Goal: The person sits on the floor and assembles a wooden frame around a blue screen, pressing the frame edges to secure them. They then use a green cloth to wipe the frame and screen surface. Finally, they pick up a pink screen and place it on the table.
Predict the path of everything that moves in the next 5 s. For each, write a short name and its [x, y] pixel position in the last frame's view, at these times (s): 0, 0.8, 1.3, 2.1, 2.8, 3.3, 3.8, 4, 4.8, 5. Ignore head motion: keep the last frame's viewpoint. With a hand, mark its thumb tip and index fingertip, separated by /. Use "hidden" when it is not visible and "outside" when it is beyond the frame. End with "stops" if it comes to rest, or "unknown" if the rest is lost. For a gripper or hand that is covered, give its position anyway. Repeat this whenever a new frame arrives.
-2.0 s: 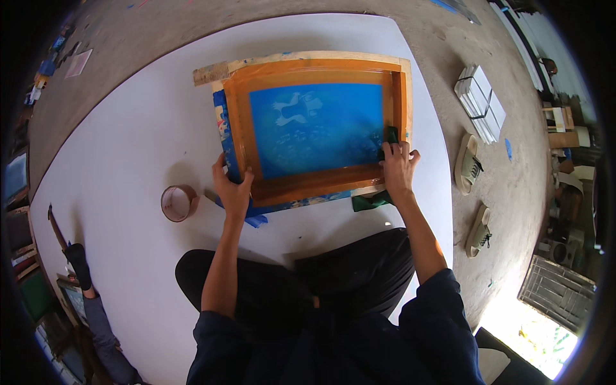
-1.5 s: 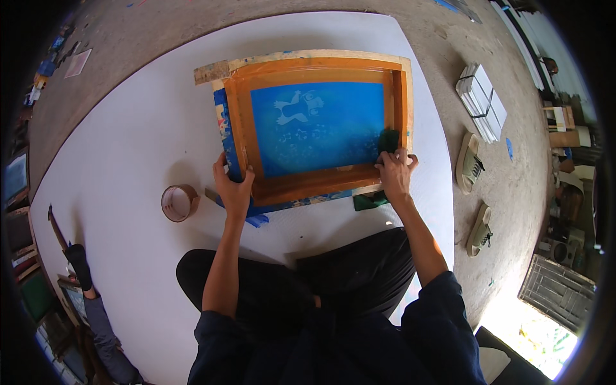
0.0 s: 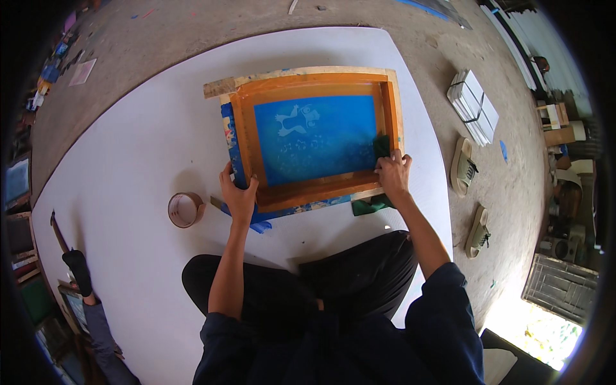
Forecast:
wooden frame with blue screen: [316, 139] [323, 137] [324, 138] [320, 145] [364, 30] hidden [403, 35] [344, 32] hidden hidden
green cloth: [379, 200] [377, 202] [332, 204] [419, 209] [415, 213] stops
left hand: [253, 175]/[231, 162] [257, 175]/[236, 160] [257, 176]/[236, 161] [249, 177]/[231, 162] [201, 148]/[176, 121] unknown
right hand: [382, 168]/[382, 168] [377, 171]/[380, 171] [289, 200]/[292, 200] [426, 196]/[426, 186] [531, 170]/[529, 134] [574, 294]/[583, 194] [475, 89]/[470, 78] [409, 43]/[428, 49] unknown

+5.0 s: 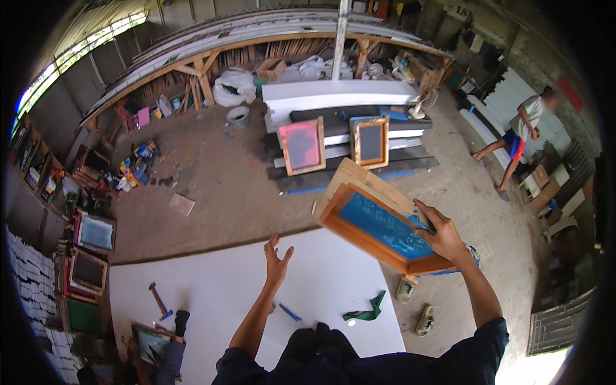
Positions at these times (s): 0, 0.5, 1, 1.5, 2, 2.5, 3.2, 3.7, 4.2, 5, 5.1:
wooden frame with blue screen: [387, 224] [416, 190] [421, 96] [427, 59] [415, 86] [390, 143] [376, 154] stops
left hand: [291, 247]/[278, 233] [382, 146]/[375, 132] [363, 71]/[361, 75] [374, 62]/[365, 56] [389, 99]/[380, 92] [374, 159]/[365, 156] [361, 166]/[354, 165] [366, 180]/[353, 177] [336, 202]/[324, 204] [295, 140]/[289, 129] [296, 141]/[289, 129]
right hand: [418, 234]/[418, 200] [451, 202]/[452, 168] [440, 152]/[443, 161] [451, 90]/[460, 89] [436, 95]/[442, 92] [404, 151]/[407, 147] [389, 161]/[392, 158] [398, 174]/[400, 172] [384, 156]/[382, 156] [325, 134]/[319, 124] [326, 135]/[320, 126]

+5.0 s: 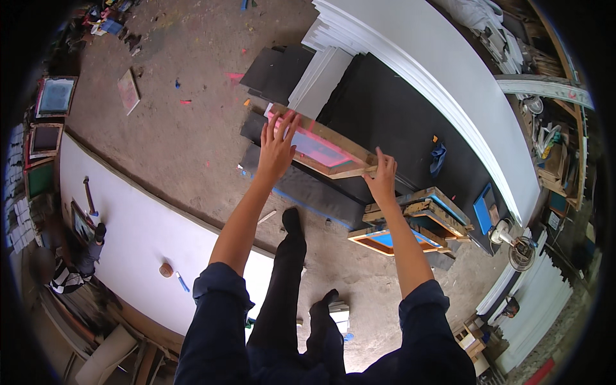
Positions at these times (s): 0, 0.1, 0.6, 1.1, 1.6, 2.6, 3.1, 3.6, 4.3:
wooden frame with pink screen: [319, 147] [319, 151] [340, 227] outside outside outside outside outside outside
left hand: [296, 146]/[301, 117] [295, 150]/[300, 121] [269, 248]/[256, 229] outside outside outside outside outside [176, 378]/[179, 370]
right hand: [365, 174]/[378, 149] [363, 180]/[373, 156] [404, 272]/[426, 260] unknown

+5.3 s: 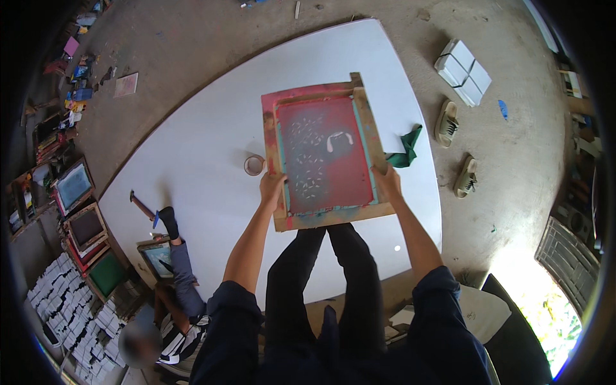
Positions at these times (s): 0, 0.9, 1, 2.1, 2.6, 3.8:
wooden frame with pink screen: [324, 156] [324, 109] [324, 109] [324, 109] [326, 99] [343, 105]
left hand: [287, 175]/[280, 172] [304, 126]/[294, 122] [300, 127]/[291, 122] [273, 174]/[267, 164] [278, 144]/[274, 138] [299, 139]/[288, 125]
right hand: [370, 168]/[380, 164] [374, 98]/[378, 93] [373, 96]/[376, 92] [333, 142]/[333, 135] [320, 143]/[320, 131] [382, 151]/[378, 135]

